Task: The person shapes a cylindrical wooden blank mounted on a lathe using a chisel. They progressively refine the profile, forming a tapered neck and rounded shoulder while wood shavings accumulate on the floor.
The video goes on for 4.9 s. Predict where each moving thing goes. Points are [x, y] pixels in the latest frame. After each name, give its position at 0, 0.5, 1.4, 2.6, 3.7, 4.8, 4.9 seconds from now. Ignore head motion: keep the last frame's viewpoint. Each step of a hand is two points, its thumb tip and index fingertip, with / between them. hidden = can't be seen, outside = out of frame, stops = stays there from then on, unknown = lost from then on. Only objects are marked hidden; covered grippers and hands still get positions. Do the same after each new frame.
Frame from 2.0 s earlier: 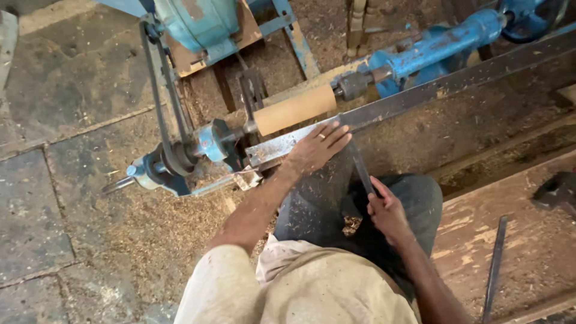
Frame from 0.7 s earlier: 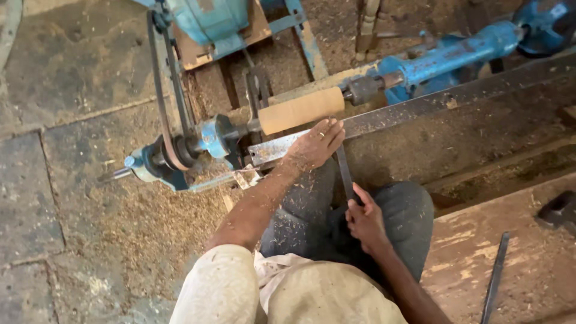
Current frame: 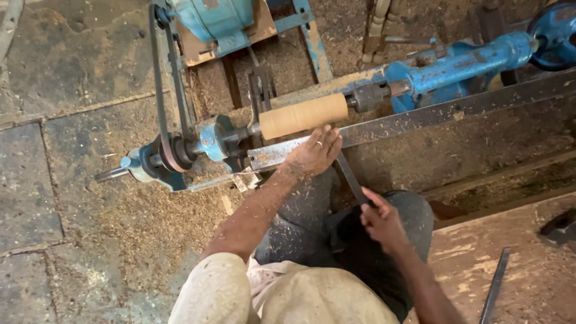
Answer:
flat steel turning chisel: [349, 176] [335, 180] [333, 181] [350, 166] [351, 176] [359, 176] [358, 173]
left hand: [333, 157]/[338, 138] [321, 157]/[337, 138] [318, 160]/[330, 139] [325, 158]/[314, 135] [345, 153]/[356, 133] [340, 158]/[353, 141] [339, 155]/[351, 137]
right hand: [363, 209]/[363, 192] [337, 213]/[341, 195] [336, 216]/[339, 198] [376, 184]/[367, 169] [354, 207]/[355, 191] [376, 206]/[373, 188] [374, 202]/[371, 185]

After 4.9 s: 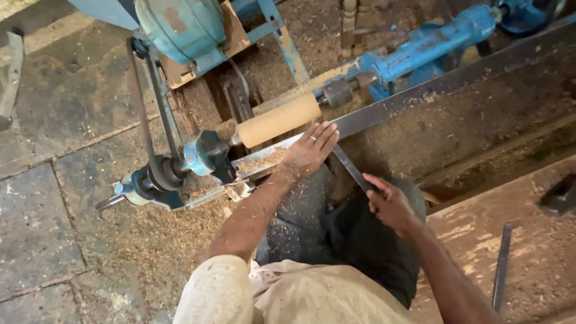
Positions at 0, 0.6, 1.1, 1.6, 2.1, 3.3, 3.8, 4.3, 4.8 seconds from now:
flat steel turning chisel: [348, 166] [336, 172] [333, 170] [335, 167] [352, 161] [342, 165] stops
left hand: [325, 150]/[334, 131] [330, 148]/[332, 128] [330, 145]/[335, 125] [333, 141]/[336, 122] [325, 146]/[333, 126] [321, 142]/[330, 124] [318, 145]/[328, 127] [320, 145]/[330, 123] [323, 138]/[329, 120]
right hand: [367, 194]/[363, 176] [344, 205]/[345, 188] [337, 201]/[341, 185] [336, 196]/[340, 180] [372, 188]/[368, 171] [355, 193]/[355, 176] [361, 193]/[359, 177] [359, 190]/[357, 174] [356, 190]/[356, 174]

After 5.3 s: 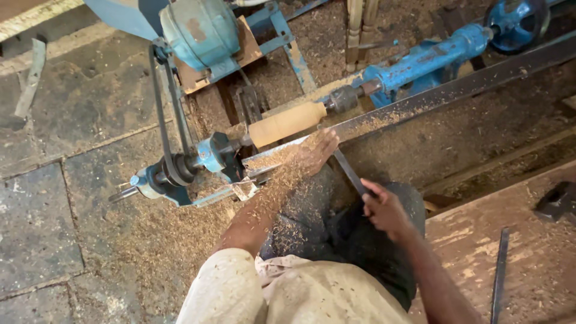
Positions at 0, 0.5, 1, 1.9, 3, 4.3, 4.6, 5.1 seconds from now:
left hand: [323, 154]/[336, 136] [316, 141]/[326, 128] [325, 142]/[331, 130] [332, 151]/[338, 131] stops

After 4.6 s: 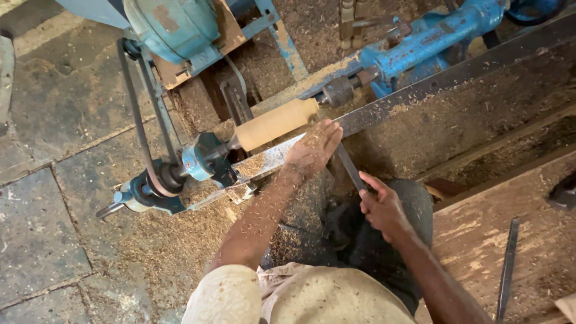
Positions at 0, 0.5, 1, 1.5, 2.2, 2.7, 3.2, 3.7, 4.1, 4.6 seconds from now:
flat steel turning chisel: [348, 164] [345, 167] [348, 162] [343, 164] [342, 167] [339, 168] [337, 170] [334, 168] [346, 163] [346, 165]
left hand: [327, 149]/[338, 129] [325, 149]/[337, 129] [327, 149]/[336, 129] [317, 159]/[330, 141] [315, 156]/[326, 137] [319, 155]/[324, 134] [298, 137]/[315, 129] [290, 135]/[312, 127] [292, 135]/[314, 129] [305, 146]/[314, 127]
right hand: [360, 194]/[359, 175] [356, 195]/[356, 176] [363, 193]/[362, 174] [365, 197]/[362, 178] [360, 198]/[357, 178] [355, 198]/[352, 180] [350, 198]/[349, 180] [347, 198]/[347, 178] [369, 191]/[363, 171] [364, 190]/[360, 171]

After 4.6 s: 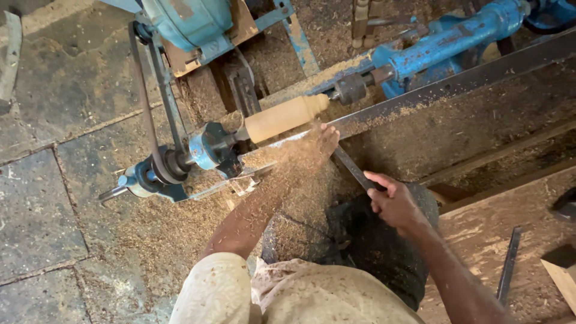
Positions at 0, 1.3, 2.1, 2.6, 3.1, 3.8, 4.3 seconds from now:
flat steel turning chisel: [352, 167] [342, 169] [342, 168] [344, 169] [349, 164] [361, 157] [355, 161]
left hand: [310, 146]/[320, 127] [308, 133]/[324, 124] [329, 144]/[338, 126] [326, 149]/[335, 132] [323, 149]/[334, 129] stops
right hand: [369, 192]/[365, 174] [354, 196]/[353, 179] [345, 197]/[349, 179] [350, 197]/[352, 179] [362, 194]/[360, 175] [385, 177]/[376, 161] [374, 188]/[368, 170]

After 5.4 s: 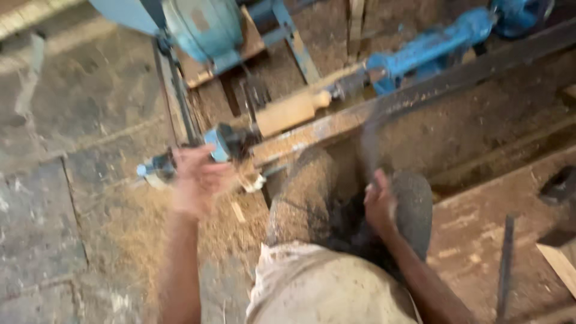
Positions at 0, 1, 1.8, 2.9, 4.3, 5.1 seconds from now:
flat steel turning chisel: [371, 153] [349, 159] [346, 159] [350, 159] [349, 155] [473, 238]
left hand: [134, 156]/[139, 123] [338, 135]/[346, 120] [338, 139]/[346, 122] [335, 142]/[343, 126] [329, 140]/[339, 124] [371, 193]/[372, 176]
right hand: [371, 183]/[376, 168] [358, 190]/[361, 176] [353, 191]/[356, 175] [358, 190]/[360, 172] [360, 180]/[358, 162] [471, 285]/[476, 283]

